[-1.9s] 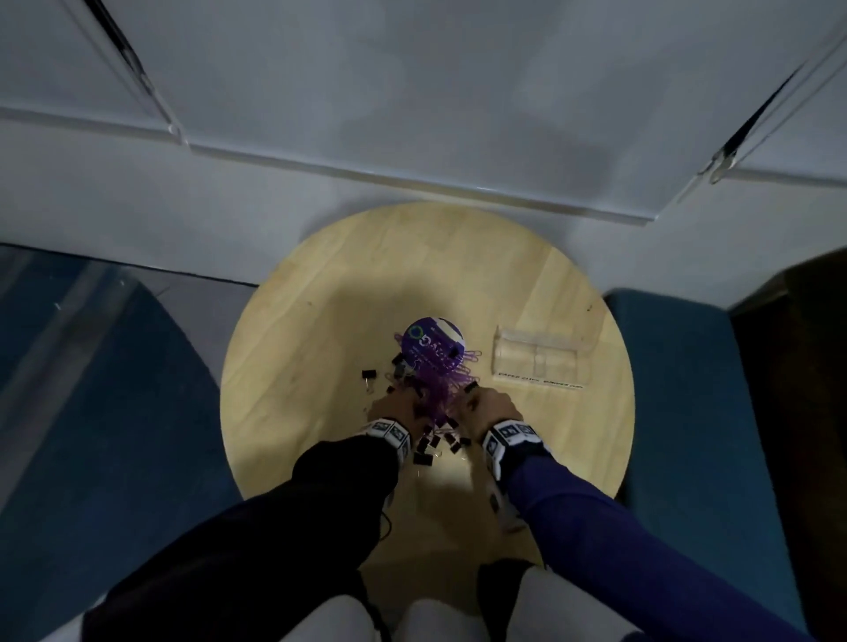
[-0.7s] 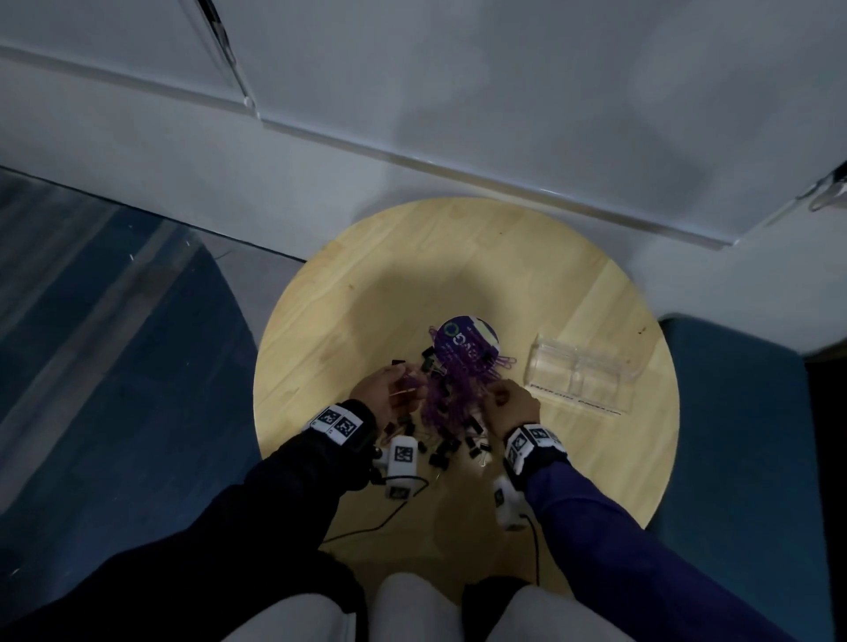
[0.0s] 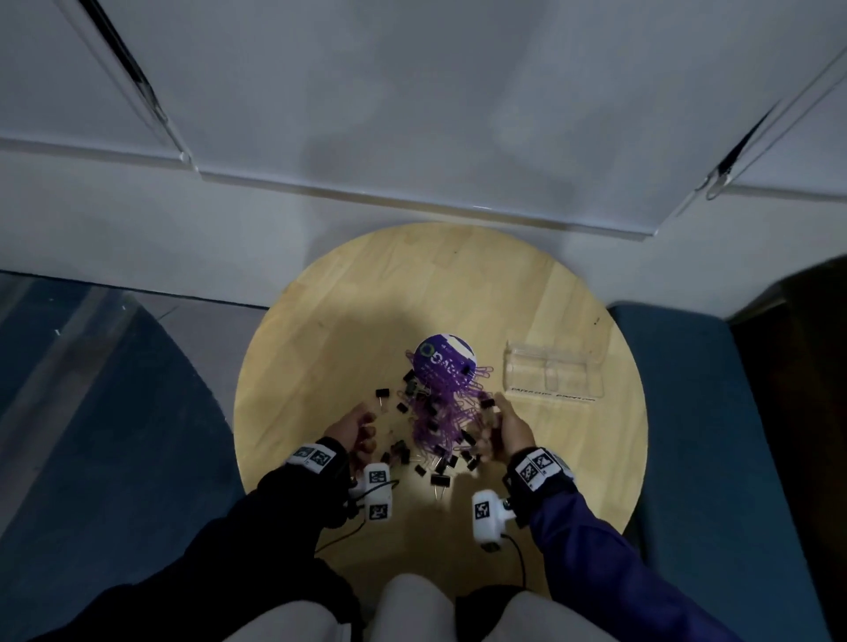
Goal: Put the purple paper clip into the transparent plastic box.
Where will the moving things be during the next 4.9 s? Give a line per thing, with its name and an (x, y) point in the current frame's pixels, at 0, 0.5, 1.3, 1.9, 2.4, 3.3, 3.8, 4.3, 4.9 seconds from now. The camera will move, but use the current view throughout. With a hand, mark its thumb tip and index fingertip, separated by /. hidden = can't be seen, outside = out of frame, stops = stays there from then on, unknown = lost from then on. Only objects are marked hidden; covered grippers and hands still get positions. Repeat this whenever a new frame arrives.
bunch of purple paper clips: hidden (438, 429) (462, 425) (548, 388) (525, 371) stops
left hand: (365, 402)/(373, 422) (377, 477)/(387, 470) (390, 484)/(376, 476) (456, 416)/(458, 409) (527, 344)/(529, 348) (434, 453)/(444, 418) (428, 455)/(436, 434) (436, 464)/(438, 442) (438, 449)/(442, 430)
right hand: (494, 399)/(485, 428) (442, 430)/(437, 436) (471, 429)/(468, 440) (554, 373)/(545, 386) (555, 352)/(547, 360) (493, 453)/(489, 436) (526, 419)/(531, 415) (532, 399)/(528, 402) (525, 366)/(523, 371)

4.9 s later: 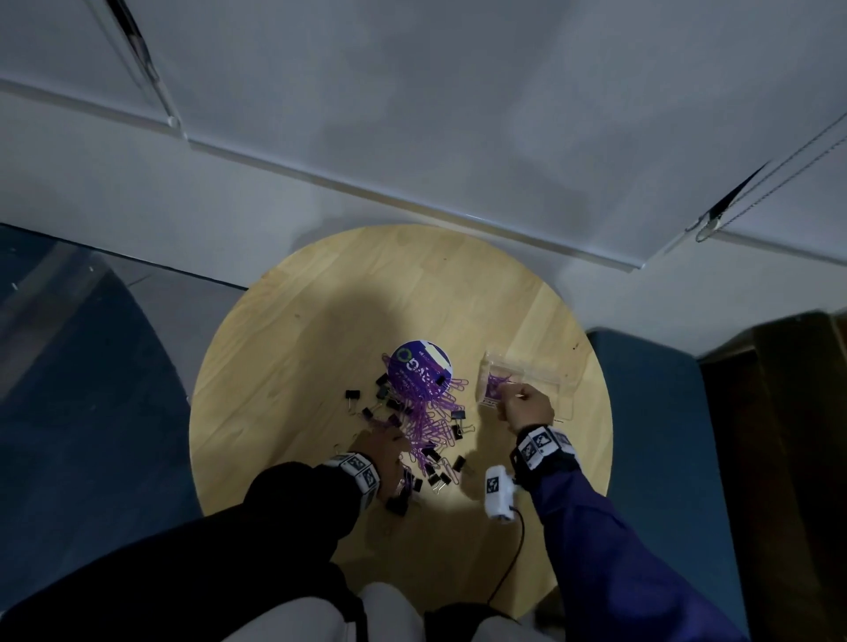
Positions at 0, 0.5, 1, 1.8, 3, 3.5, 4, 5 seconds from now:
left hand: (402, 458)/(409, 439) (378, 444)/(386, 423) (385, 444)/(378, 411) (351, 406)/(369, 414) (366, 432)/(361, 430) (363, 419)/(353, 424) (397, 403)/(394, 418) (500, 367)/(490, 377)
right hand: (500, 385)/(497, 390) (423, 439)/(422, 404) (435, 430)/(428, 430) (459, 404)/(450, 423) (432, 461)/(435, 443) (417, 445)/(413, 441) (480, 427)/(467, 427) (538, 349)/(521, 381)

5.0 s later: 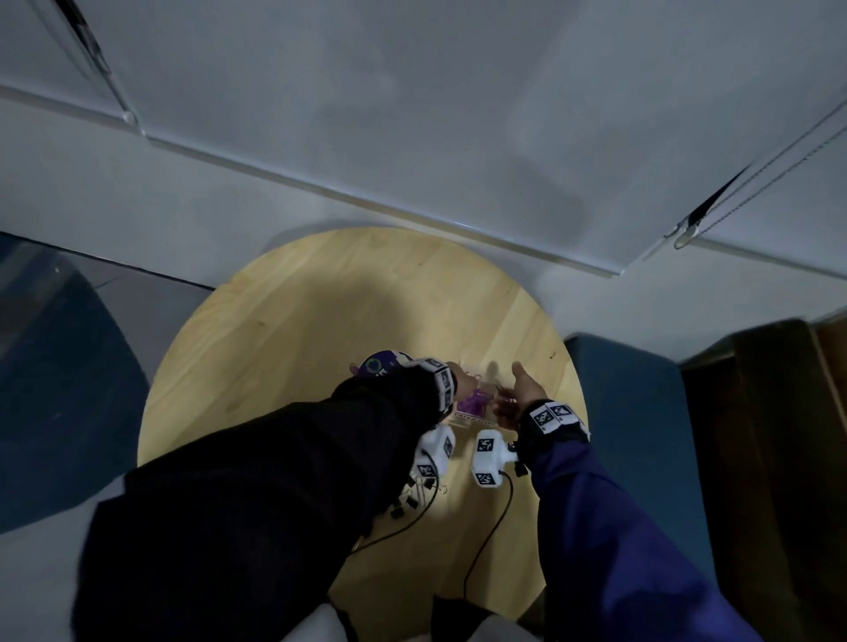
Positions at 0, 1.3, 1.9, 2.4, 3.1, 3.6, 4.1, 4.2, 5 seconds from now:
bunch of purple paper clips: hidden hidden (410, 445) (430, 453) (426, 488) (421, 495) (418, 481) (417, 478) (412, 459)
left hand: (470, 380)/(461, 389) (332, 472)/(352, 450) (342, 477)/(350, 463) (332, 501)/(353, 464) (370, 500)/(373, 489) (318, 427)/(319, 452) (345, 470)/(343, 454) (344, 473)/(350, 455) (340, 478)/(332, 462)
right hand: (510, 360)/(493, 393) (407, 478)/(404, 435) (414, 452)/(404, 437) (427, 468)/(413, 455) (434, 479)/(410, 492) (421, 464)/(419, 482) (431, 468)/(425, 499) (426, 462)/(420, 493) (409, 465)/(413, 471)

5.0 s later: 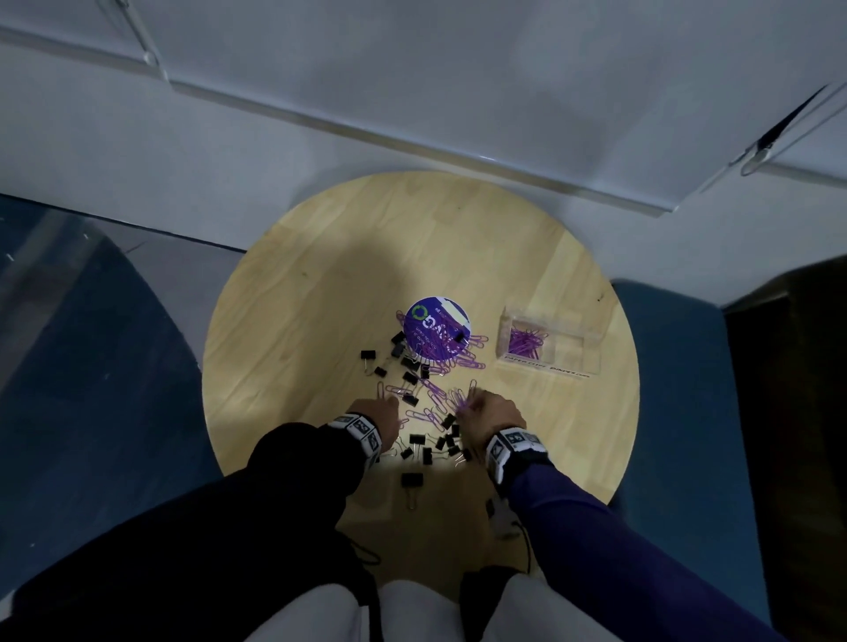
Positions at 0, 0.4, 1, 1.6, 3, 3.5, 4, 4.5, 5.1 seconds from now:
bunch of purple paper clips: (467, 400) (544, 335) hidden hidden hidden hidden hidden hidden hidden
left hand: (397, 419)/(387, 405) (452, 343)/(437, 361) (544, 316)/(533, 329) (501, 324)/(512, 324) (412, 419)/(408, 405) (413, 408)/(410, 397) (421, 420)/(421, 412) (374, 387)/(378, 382) (401, 393)/(366, 385)
right hand: (465, 405)/(468, 412) (544, 337)/(546, 344) (567, 316)/(566, 338) (590, 296)/(559, 319) (532, 435)/(522, 432) (479, 441)/(473, 435) (477, 438)/(486, 443) (468, 368)/(460, 394) (445, 393)/(448, 396)

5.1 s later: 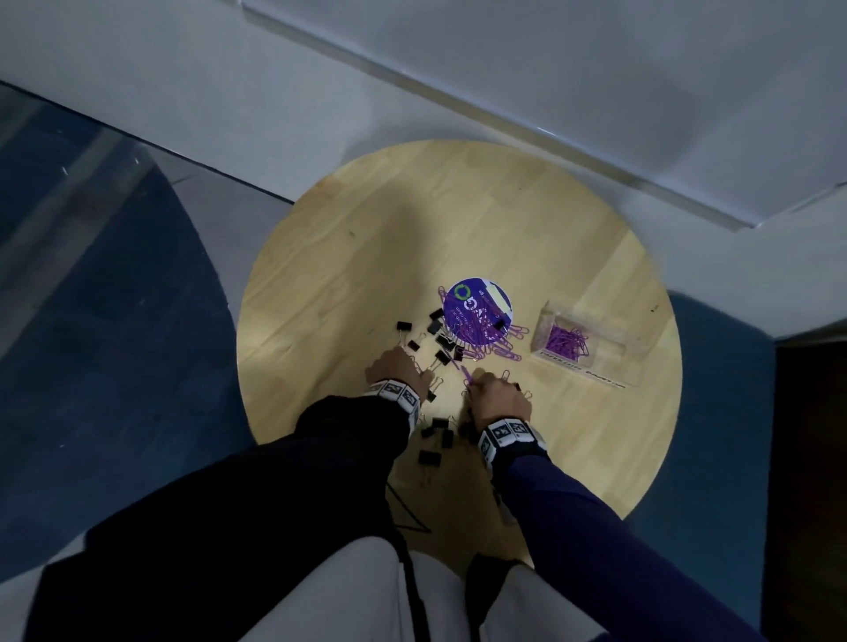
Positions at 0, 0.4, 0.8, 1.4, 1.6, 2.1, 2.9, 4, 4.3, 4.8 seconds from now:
bunch of purple paper clips: (418, 366) (422, 367) (424, 369) (449, 361) (446, 379) (461, 366) (458, 356) (468, 357) (471, 357) hidden
bunch of purple paper clips: (467, 376) (505, 372) (515, 396) hidden hidden hidden hidden hidden hidden hidden
left hand: (432, 370)/(398, 356) (422, 371)/(404, 363) (417, 373)/(405, 357) (429, 371)/(428, 387) (455, 372)/(450, 386) (476, 371)/(451, 374) (462, 370)/(457, 363) (463, 385)/(460, 383) (473, 360)/(459, 368) (567, 328)/(563, 333)
right hand: (478, 379)/(479, 383) (500, 378)/(499, 383) (520, 384)/(504, 402) (505, 391)/(504, 382) (499, 399)/(502, 387) (510, 397)/(514, 383) (523, 411)/(503, 393) (488, 409)/(495, 405) (525, 370)/(524, 379) (607, 336)/(595, 342)

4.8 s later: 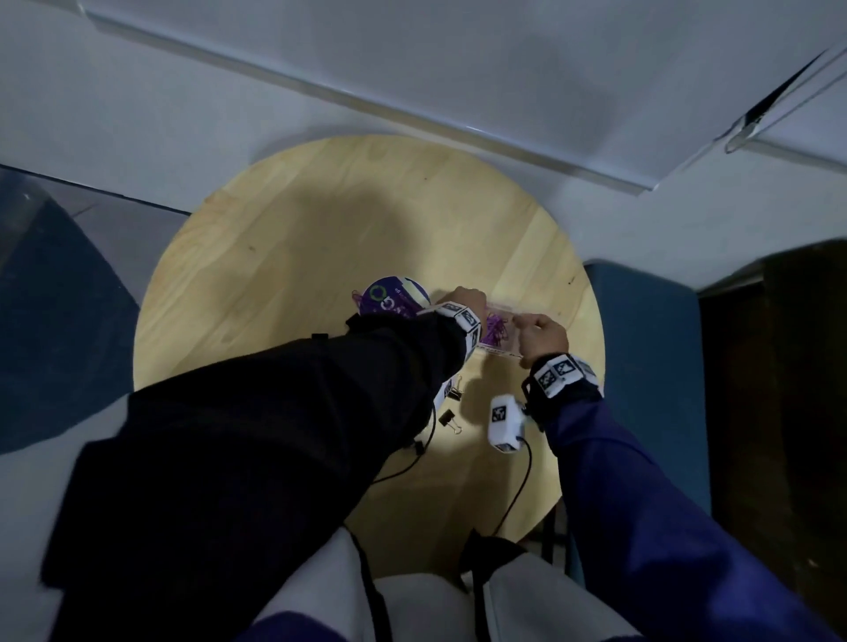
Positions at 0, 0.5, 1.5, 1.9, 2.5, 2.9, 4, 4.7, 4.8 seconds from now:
bunch of purple paper clips: hidden hidden hidden hidden (399, 366) (399, 366) (391, 364) (448, 301) (472, 294)
left hand: (479, 316)/(477, 321) (451, 305)/(463, 299) (377, 328)/(378, 293) (406, 344)/(412, 295) (385, 372)/(381, 350) (421, 356)/(425, 341) (391, 370)/(395, 354) (456, 306)/(447, 301) (479, 303)/(473, 294)
right hand: (521, 317)/(512, 324) (513, 300)/(504, 304) (413, 368)/(424, 327) (426, 372)/(433, 340) (431, 382)/(425, 350) (442, 385)/(444, 352) (438, 372)/(433, 360) (511, 320)/(502, 311) (500, 330)/(497, 318)

